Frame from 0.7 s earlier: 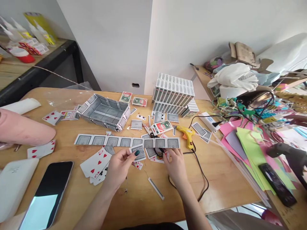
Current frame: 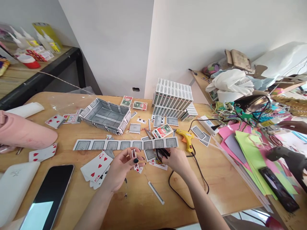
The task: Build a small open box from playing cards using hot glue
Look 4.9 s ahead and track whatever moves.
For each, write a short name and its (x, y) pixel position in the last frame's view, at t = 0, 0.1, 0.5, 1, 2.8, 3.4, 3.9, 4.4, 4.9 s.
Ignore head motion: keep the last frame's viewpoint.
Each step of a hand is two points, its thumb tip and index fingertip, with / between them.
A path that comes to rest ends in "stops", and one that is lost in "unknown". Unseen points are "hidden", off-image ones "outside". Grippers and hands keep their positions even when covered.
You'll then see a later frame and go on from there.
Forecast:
black-handled scissors: (159, 149) (160, 150) (179, 177) (163, 159) hidden (146, 165) (147, 161) stops
small hearts playing card piece: (135, 155) (135, 155) (122, 153) (134, 159) (126, 135) (133, 136) stops
left hand: (138, 157)/(136, 159) (138, 157)/(137, 156) (122, 146)/(121, 148) (137, 154)/(137, 148) (123, 137)/(125, 141) (129, 138)/(127, 148) (132, 138)/(131, 148) stops
right hand: (165, 158)/(166, 157) (166, 160)/(167, 158) (183, 195)/(180, 191) (153, 183)/(159, 173) unknown

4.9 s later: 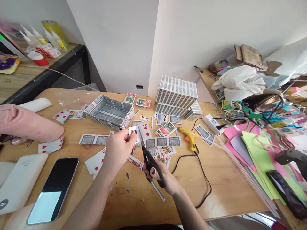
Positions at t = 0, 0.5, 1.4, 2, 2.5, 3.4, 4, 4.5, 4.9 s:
black-handled scissors: (149, 158) (149, 158) (149, 155) (150, 146) (148, 142) (154, 161) (151, 163) stops
yellow hot glue gun: (189, 136) (189, 136) (189, 136) (189, 136) (189, 136) (189, 136) (190, 135) (196, 133) (199, 143)
long strip of joined playing cards: (137, 144) (137, 144) (137, 144) (137, 144) (137, 144) (130, 141) (125, 146) stops
small hearts playing card piece: (135, 134) (136, 134) (135, 133) (136, 128) stops
left hand: (134, 134)/(132, 144) (135, 135)/(133, 144) (134, 134)/(132, 144) (136, 129)/(133, 138) (135, 129)/(133, 136) (139, 140)/(142, 136) (141, 145)/(143, 142) (139, 145)/(142, 142) (140, 145)/(142, 140)
right hand: (150, 171)/(146, 172) (150, 170)/(145, 172) (146, 166)/(148, 170) (145, 155)/(149, 164) (142, 153)/(147, 162) (163, 172)/(159, 168) (188, 141)/(194, 142) (193, 137)/(198, 139) (182, 149)/(186, 155)

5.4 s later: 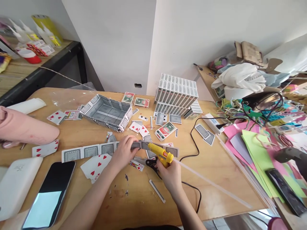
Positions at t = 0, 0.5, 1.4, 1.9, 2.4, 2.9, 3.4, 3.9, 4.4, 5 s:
yellow hot glue gun: (161, 153) (156, 154) (152, 148) (153, 145) (151, 144) (151, 139) (154, 138) (158, 139) (170, 136) (188, 151)
long strip of joined playing cards: (120, 148) (111, 153) (104, 159) (108, 157) (106, 162) (109, 160) (110, 160) (110, 160) (113, 158) (118, 153)
left hand: (136, 147)/(138, 143) (137, 149)/(138, 147) (128, 156)/(135, 149) (134, 149)/(139, 140) (131, 147)/(133, 150) (135, 147)/(137, 146) (137, 147)/(137, 149) (138, 147)/(139, 148) (141, 149)/(142, 146) (146, 146)/(147, 147)
right hand: (159, 159)/(158, 162) (153, 161)/(154, 164) (152, 155)/(155, 157) (155, 150)/(156, 148) (152, 149)/(152, 148) (152, 143)/(156, 149) (155, 142)/(158, 144) (160, 142)/(163, 149) (170, 138)/(172, 149) (188, 151)/(182, 160)

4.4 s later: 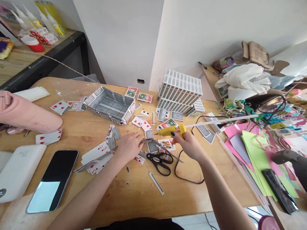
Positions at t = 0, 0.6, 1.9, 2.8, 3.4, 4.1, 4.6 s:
yellow hot glue gun: (173, 131) (190, 146) (209, 150) (197, 146) (197, 146) (194, 144) (191, 145)
long strip of joined playing cards: (114, 150) (119, 145) (125, 152) (118, 161) (117, 159) (109, 151) (109, 143)
left hand: (142, 142)/(144, 140) (147, 140)/(148, 141) (138, 132)/(138, 135) (125, 133)/(132, 134) (122, 169)/(132, 147) (116, 163)/(122, 147) (147, 154)/(149, 152)
right hand: (172, 133)/(174, 144) (189, 145)/(183, 154) (200, 149)/(202, 150) (189, 147)/(191, 147) (189, 147)/(190, 146) (187, 145)/(188, 144) (184, 147)/(184, 146)

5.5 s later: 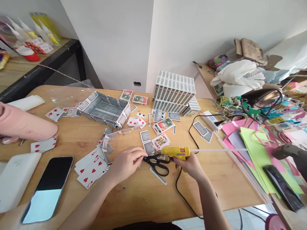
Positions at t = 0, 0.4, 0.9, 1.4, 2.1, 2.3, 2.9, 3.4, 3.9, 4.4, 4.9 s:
yellow hot glue gun: (176, 152) (173, 152) (166, 151) (166, 151) (166, 151) (166, 151) (166, 153) (183, 143) (184, 144) (184, 146) (184, 149)
left hand: (142, 156)/(148, 157) (143, 157)/(148, 156) (141, 158)/(146, 157) (140, 157)/(144, 158) (140, 157)/(144, 157) (140, 157)/(144, 157) (140, 157)/(144, 157) (139, 157)/(143, 157) (136, 156)/(140, 157) (137, 158)/(139, 158) (136, 159)/(138, 160)
right hand: (173, 158)/(171, 156) (170, 159)/(168, 156) (166, 157)/(165, 156) (165, 156)/(167, 153) (166, 156)/(167, 151) (167, 156)/(167, 152) (172, 156)/(172, 154) (180, 150)/(182, 150) (183, 149)/(190, 148) (165, 130)/(168, 134) (138, 122)/(138, 119)

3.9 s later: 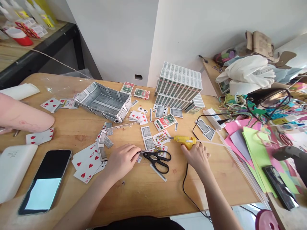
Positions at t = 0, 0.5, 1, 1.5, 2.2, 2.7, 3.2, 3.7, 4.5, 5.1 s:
yellow hot glue gun: (186, 141) (187, 144) (188, 147) stops
long strip of joined playing cards: (102, 141) (101, 140) (100, 139) (101, 140) (98, 134) (98, 133) (99, 133) (100, 134) (99, 135) (100, 137)
small hearts playing card piece: (135, 116) (135, 116) (134, 116) (135, 116) (159, 116) (154, 139) (150, 141) (149, 141) (147, 141) (145, 151)
left hand: (136, 152)/(140, 153) (137, 154)/(139, 154) (136, 155)/(138, 156) (136, 155)/(138, 155) (131, 143)/(131, 147) (132, 145)/(126, 151) (135, 147)/(132, 149) (136, 148)/(132, 149) (136, 146)/(131, 150) (138, 151)/(139, 151)
right hand: (184, 146)/(191, 146) (168, 126)/(170, 130) (139, 117)/(139, 113) (139, 117)/(141, 115) (161, 123)/(163, 123) (157, 137)/(158, 132) (157, 139)/(149, 137) (155, 140)/(152, 139) (153, 141)/(148, 140) (152, 148)/(146, 149)

